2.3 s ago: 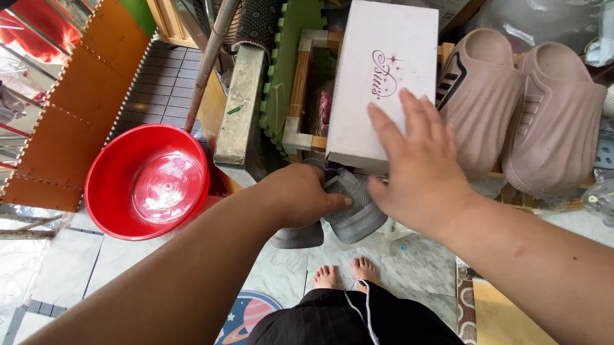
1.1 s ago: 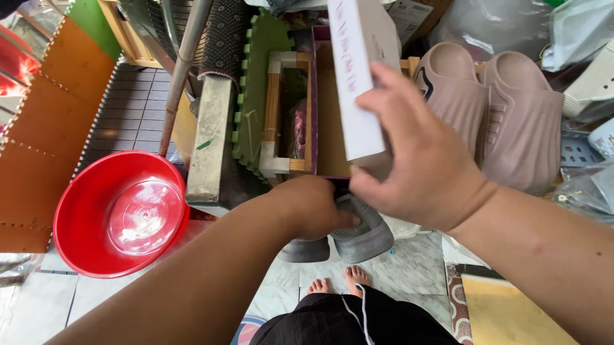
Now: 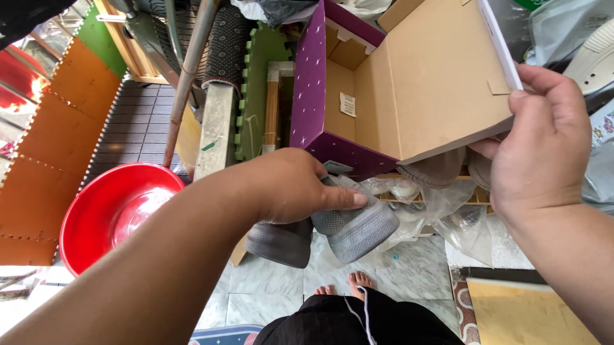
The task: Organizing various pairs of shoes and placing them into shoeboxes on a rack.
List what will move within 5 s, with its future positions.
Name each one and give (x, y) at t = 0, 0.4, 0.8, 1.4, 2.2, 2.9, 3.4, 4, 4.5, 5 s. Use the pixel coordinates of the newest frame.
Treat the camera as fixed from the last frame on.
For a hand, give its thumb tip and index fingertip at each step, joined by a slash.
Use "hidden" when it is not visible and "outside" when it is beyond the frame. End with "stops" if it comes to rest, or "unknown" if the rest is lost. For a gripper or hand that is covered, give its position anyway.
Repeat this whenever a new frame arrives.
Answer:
white-lidded purple shoebox: (379, 96) (373, 99) (383, 68) (415, 34) stops
gray mesh sneaker: (353, 220) (361, 228) (373, 158) (360, 68) (411, 51) (424, 61) (407, 68) (401, 87) (431, 119) (393, 63)
gray mesh sneaker: (281, 240) (274, 241) (297, 221) (322, 175) (334, 109) (352, 57) (357, 77) (354, 50) (450, 22) (336, 85)
left hand: (366, 207)/(314, 186) (376, 213)/(326, 174) (354, 109)/(341, 139) outside/(338, 31) outside/(337, 9) outside outside outside outside (313, 76)/(293, 72)
right hand: (519, 95)/(513, 69) (502, 102)/(503, 71) (516, 99)/(510, 71) (454, 131)/(445, 91) (433, 99)/(426, 86) (423, 61)/(425, 67) (406, 70)/(408, 81) (396, 75)/(404, 82) (383, 60)/(362, 42) (395, 58)/(412, 69)

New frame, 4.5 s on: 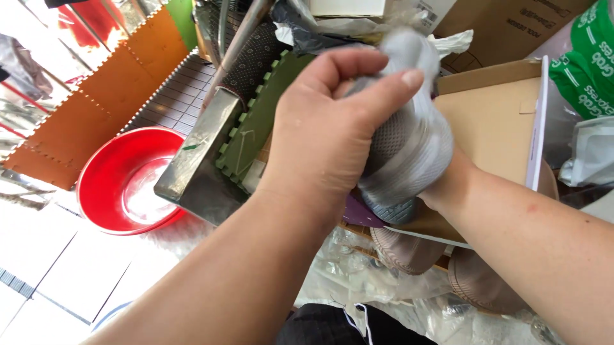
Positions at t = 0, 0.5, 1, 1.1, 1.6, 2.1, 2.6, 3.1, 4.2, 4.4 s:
white-lidded purple shoebox: (470, 129) (470, 129) (470, 129) (470, 129) (470, 129) (470, 129) (470, 129) (470, 129) (470, 129) (382, 111)
gray mesh sneaker: (391, 206) (383, 130) (380, 119) (378, 121) (375, 126) (374, 144) (372, 142) (370, 139) (365, 150) (365, 150)
gray mesh sneaker: (403, 125) (310, 135) (325, 125) (324, 125) (327, 145) (348, 115) (350, 118) (348, 102) (344, 131) (343, 130)
left hand: (410, 72)/(385, 60) (287, 120)/(274, 109) (304, 88)/(312, 91) (302, 84)/(309, 85) (341, 136)/(324, 148) (347, 128)/(336, 123) (326, 157)/(328, 149) (332, 152)/(335, 131) (342, 149)/(360, 104) (338, 149)/(356, 106)
right hand: (357, 129)/(344, 103) (383, 127)/(402, 143) (370, 128)/(390, 138) (368, 130)/(386, 138) (367, 126)/(388, 156) (368, 132)/(378, 159) (352, 157)/(371, 165) (347, 166)/(368, 175) (360, 174)/(387, 159) (419, 139)/(460, 105)

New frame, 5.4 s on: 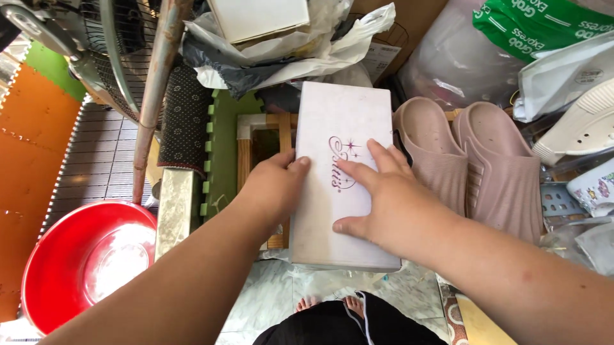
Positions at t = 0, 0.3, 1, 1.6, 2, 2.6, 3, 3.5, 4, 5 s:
white-lidded purple shoebox: (345, 174) (345, 173) (264, 182) (264, 182) (266, 178) (266, 178) (266, 178) (266, 178) (266, 178) hidden
left hand: (309, 159)/(299, 153) (306, 158)/(302, 163) (239, 184)/(216, 157) (268, 206)/(227, 160) (268, 205)/(226, 160) (268, 231)/(227, 189) (274, 328)/(232, 306) outside outside unknown
right hand: (339, 232)/(338, 160) (345, 217)/(380, 140) (293, 206)/(292, 163) (292, 189)/(299, 149) (295, 208)/(304, 163) (307, 221)/(315, 165) (306, 299)/(300, 268) outside outside outside

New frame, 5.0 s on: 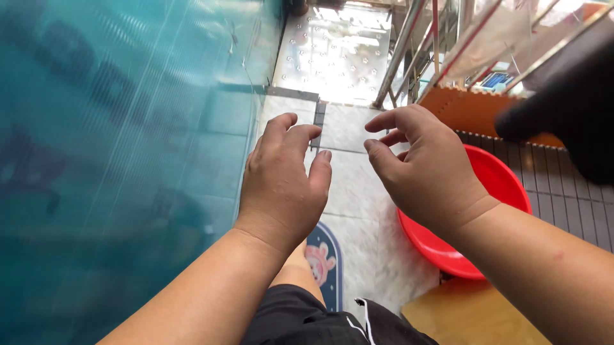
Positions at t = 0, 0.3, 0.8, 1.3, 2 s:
left hand: (325, 155)/(315, 132) outside outside outside outside
right hand: (371, 147)/(372, 129) outside outside outside outside

